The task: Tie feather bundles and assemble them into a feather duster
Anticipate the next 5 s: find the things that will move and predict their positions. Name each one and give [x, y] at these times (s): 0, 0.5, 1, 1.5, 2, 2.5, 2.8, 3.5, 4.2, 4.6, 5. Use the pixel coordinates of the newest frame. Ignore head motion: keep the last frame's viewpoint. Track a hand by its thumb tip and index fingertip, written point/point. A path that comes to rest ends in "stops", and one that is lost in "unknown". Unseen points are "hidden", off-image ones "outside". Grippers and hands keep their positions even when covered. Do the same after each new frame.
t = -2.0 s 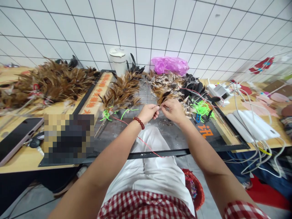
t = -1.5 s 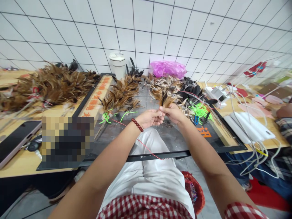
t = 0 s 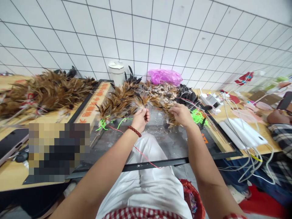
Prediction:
small brown feather bundle: [143, 102] [150, 104] [158, 106] [142, 103] [143, 103] [144, 103] [144, 103] [144, 102] [155, 106] [149, 103] [146, 102]
left hand: [147, 108]/[148, 111] [152, 111]/[153, 115] [156, 117]/[156, 120] [147, 108]/[148, 110] [148, 109]/[148, 111] [147, 109]/[148, 111] [147, 110]/[149, 111] [149, 108]/[149, 111] [158, 115]/[158, 118] [153, 110]/[153, 113] [150, 108]/[150, 111]
right hand: [174, 112]/[168, 111] [163, 114]/[160, 115] [164, 112]/[162, 112] [174, 113]/[167, 111] [174, 108]/[171, 107] [173, 106]/[172, 103] [165, 113]/[163, 112] [169, 106]/[171, 107] [156, 113]/[159, 113] [160, 119]/[163, 119] [162, 110]/[165, 112]

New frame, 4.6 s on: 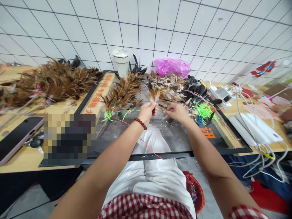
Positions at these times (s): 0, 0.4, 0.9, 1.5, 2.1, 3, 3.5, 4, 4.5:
small brown feather bundle: [154, 95] [151, 94] [158, 96] [158, 96] [158, 95] [163, 99] [153, 93] [152, 94] [159, 96]
left hand: [158, 102]/[158, 105] [155, 100]/[155, 103] [161, 104]/[160, 107] [162, 103]/[161, 106] [161, 102]/[159, 105] [162, 108]/[160, 112] [157, 101]/[157, 104] [156, 101]/[156, 104] [161, 105]/[161, 107]
right hand: [165, 111]/[168, 112] [168, 102]/[170, 104] [167, 102]/[169, 105] [166, 105]/[167, 106] [166, 106]/[160, 105] [162, 109]/[163, 107] [173, 104]/[172, 104] [167, 105]/[166, 106] [168, 99]/[168, 100]

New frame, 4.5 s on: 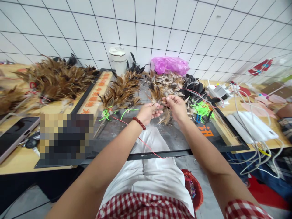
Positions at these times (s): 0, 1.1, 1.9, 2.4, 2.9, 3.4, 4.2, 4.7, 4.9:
small brown feather bundle: [157, 95] [149, 93] [157, 97] [149, 93] [148, 93] [150, 94] [157, 96] [151, 93] [155, 95]
left hand: [160, 104]/[159, 106] [152, 100]/[154, 102] [160, 105]/[161, 108] [154, 100]/[154, 103] [153, 100]/[153, 103] [154, 102]/[154, 104] [158, 104]/[158, 107] [155, 102]/[155, 104] [157, 103]/[157, 105]
right hand: [166, 98]/[166, 99] [163, 108]/[161, 108] [161, 102]/[164, 102] [165, 107]/[164, 107] [168, 101]/[169, 99] [161, 112]/[158, 114] [171, 102]/[167, 97] [164, 103]/[165, 104] [162, 103]/[165, 101]

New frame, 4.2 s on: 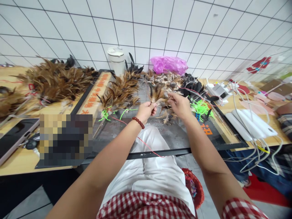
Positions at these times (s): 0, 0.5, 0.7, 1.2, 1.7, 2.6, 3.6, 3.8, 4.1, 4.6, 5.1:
small brown feather bundle: [156, 95] [150, 93] [154, 94] [155, 94] [144, 91] [156, 94] [159, 97] [156, 97] [156, 107] [160, 104] [154, 105]
left hand: [157, 104]/[157, 107] [153, 101]/[154, 103] [155, 102]/[156, 104] [156, 103]/[155, 106] [149, 99]/[150, 101] [158, 103]/[158, 105] [161, 106]/[160, 110] [159, 106]/[157, 110] [159, 110]/[157, 114] [161, 102]/[161, 100] [154, 97]/[155, 102]
right hand: [170, 101]/[165, 96] [163, 102]/[164, 103] [160, 102]/[163, 100] [165, 100]/[166, 98] [168, 97]/[168, 99] [160, 102]/[161, 102] [164, 101]/[162, 101] [163, 105]/[156, 98] [159, 109]/[154, 108] [160, 102]/[159, 107] [154, 109]/[154, 115]

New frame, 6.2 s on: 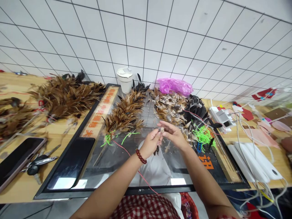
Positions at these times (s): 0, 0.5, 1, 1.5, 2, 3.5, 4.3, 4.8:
small brown feather bundle: [159, 141] [158, 142] [159, 139] [159, 139] [155, 139] [164, 138] [166, 144] [163, 135]
green tie string: hidden hidden hidden hidden hidden [177, 127] [171, 133] [164, 131]
left hand: [164, 132]/[161, 138] [164, 133]/[162, 140] [165, 131]/[165, 133] [168, 132]/[164, 136] [162, 128]/[160, 134] [172, 124]/[170, 132] [174, 134]/[171, 142] [163, 133]/[162, 138]
right hand: [162, 133]/[159, 123] [163, 135]/[161, 132] [165, 132]/[165, 132] [166, 129]/[162, 125] [179, 123]/[177, 119] [184, 123]/[185, 125] [165, 133]/[167, 134] [166, 135]/[166, 138]

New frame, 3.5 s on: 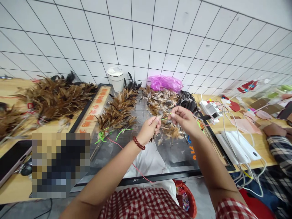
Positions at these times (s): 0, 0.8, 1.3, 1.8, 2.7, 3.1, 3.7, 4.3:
small brown feather bundle: [155, 130] [156, 136] [154, 129] [150, 126] [153, 129] [152, 127] [151, 126] [155, 133]
green tie string: [165, 119] [161, 125] [155, 124] [150, 123] hidden hidden hidden [152, 129]
left hand: [161, 117]/[159, 124] [162, 126]/[161, 134] [155, 127]/[153, 131] [150, 120]/[152, 126] [153, 124]/[154, 132] [151, 123]/[153, 123] [150, 121]/[150, 124] [156, 128]/[151, 133]
right hand: [170, 114]/[172, 116] [156, 126]/[158, 127] [157, 128]/[157, 130] [152, 130]/[149, 120] [153, 127]/[152, 124] [154, 127]/[151, 126] [154, 131]/[150, 129] [158, 128]/[153, 127]

